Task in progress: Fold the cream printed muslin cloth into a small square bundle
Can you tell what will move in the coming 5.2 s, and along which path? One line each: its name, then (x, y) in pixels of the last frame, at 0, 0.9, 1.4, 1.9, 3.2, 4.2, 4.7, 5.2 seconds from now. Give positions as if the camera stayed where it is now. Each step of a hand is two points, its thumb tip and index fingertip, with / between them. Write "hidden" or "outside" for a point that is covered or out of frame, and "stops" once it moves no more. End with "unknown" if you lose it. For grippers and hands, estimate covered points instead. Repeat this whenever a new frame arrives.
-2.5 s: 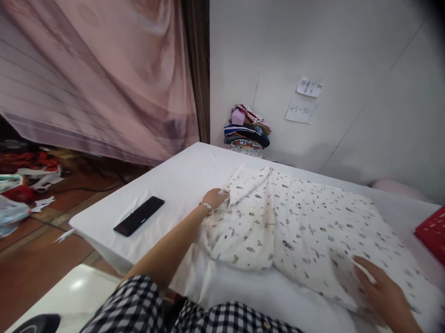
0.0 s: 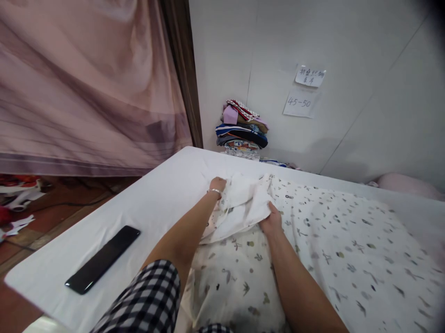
cream printed muslin cloth: (296, 239) (304, 249) (307, 254) (306, 254) (290, 258) (281, 258) (276, 262) (256, 265)
left hand: (228, 178)/(227, 180) (251, 194)/(249, 199) (258, 203)/(259, 203) (260, 207)/(262, 201) (254, 184)/(252, 192) (212, 250)/(209, 243) (186, 253)/(181, 257) (150, 306)/(159, 288)

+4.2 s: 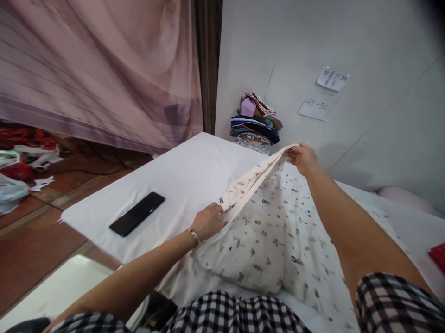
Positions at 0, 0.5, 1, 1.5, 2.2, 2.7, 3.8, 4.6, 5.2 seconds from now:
cream printed muslin cloth: (285, 231) (284, 231) (277, 227) (269, 223) (261, 220) (256, 220) (256, 209) (263, 202) (280, 219)
left hand: (226, 220)/(222, 214) (204, 219)/(199, 221) (181, 247)/(185, 238) (164, 230)/(160, 232) (168, 219)/(167, 220) (172, 210)/(174, 221) (157, 211)/(153, 220) (155, 210)/(154, 216) (160, 207)/(155, 213)
right hand: (291, 148)/(292, 146) (299, 138)/(302, 138) (287, 123)/(288, 120) (259, 126)/(258, 124) (247, 132)/(248, 129) (241, 138)/(244, 134) (222, 152)/(227, 147) (204, 189)/(206, 180) (212, 262)/(209, 238)

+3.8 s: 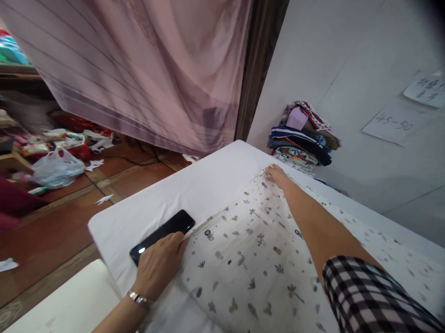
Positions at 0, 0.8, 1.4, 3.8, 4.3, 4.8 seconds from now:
cream printed muslin cloth: (302, 254) (309, 244) (330, 267) (318, 271) (312, 264) (312, 264)
left hand: (187, 240)/(181, 250) (186, 237)/(182, 242) (192, 236)/(184, 240) (181, 267)/(172, 260) (247, 259)/(240, 235) (255, 234)/(249, 217)
right hand: (265, 169)/(270, 162) (243, 216)/(244, 202) outside/(257, 319) unknown

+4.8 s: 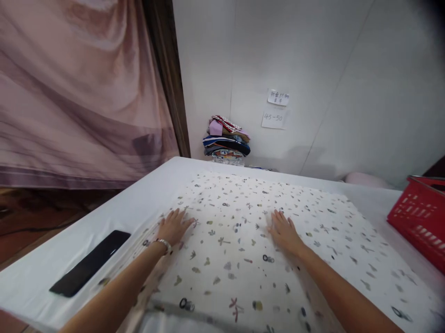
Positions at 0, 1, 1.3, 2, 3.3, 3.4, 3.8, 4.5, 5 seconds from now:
cream printed muslin cloth: (259, 231) (259, 231) (259, 231) (257, 226) (254, 218) stops
left hand: (191, 222)/(187, 213) (218, 184)/(212, 179) (217, 184)/(211, 179) (228, 176)/(230, 176) (232, 178)/(231, 176) (232, 178)/(231, 177) (232, 178)/(229, 178) (230, 178)/(232, 177) (234, 179)/(234, 177)
right hand: (267, 227)/(271, 215) (259, 195)/(264, 189) (259, 192)/(264, 188) (255, 178)/(254, 180) (248, 181)/(249, 179) (249, 181)/(248, 180) (250, 180)/(249, 178) (249, 181)/(246, 181) (249, 177)/(248, 178)

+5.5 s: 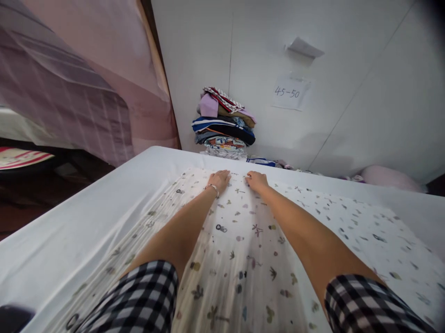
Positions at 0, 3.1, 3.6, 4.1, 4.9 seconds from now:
cream printed muslin cloth: (263, 240) hidden outside outside (298, 329)

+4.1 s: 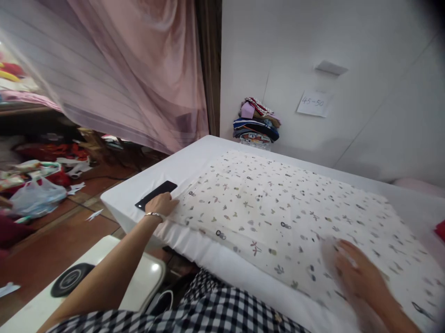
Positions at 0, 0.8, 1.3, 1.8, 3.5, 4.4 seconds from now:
left hand: (179, 199)/(173, 200) (243, 183)/(238, 174) (242, 180)/(238, 173) (194, 188)/(186, 188) unknown
right hand: (325, 247)/(320, 238) (252, 217)/(252, 205) (266, 207)/(271, 199) (271, 218)/(276, 208) (269, 224)/(273, 212) (229, 229)/(228, 215)

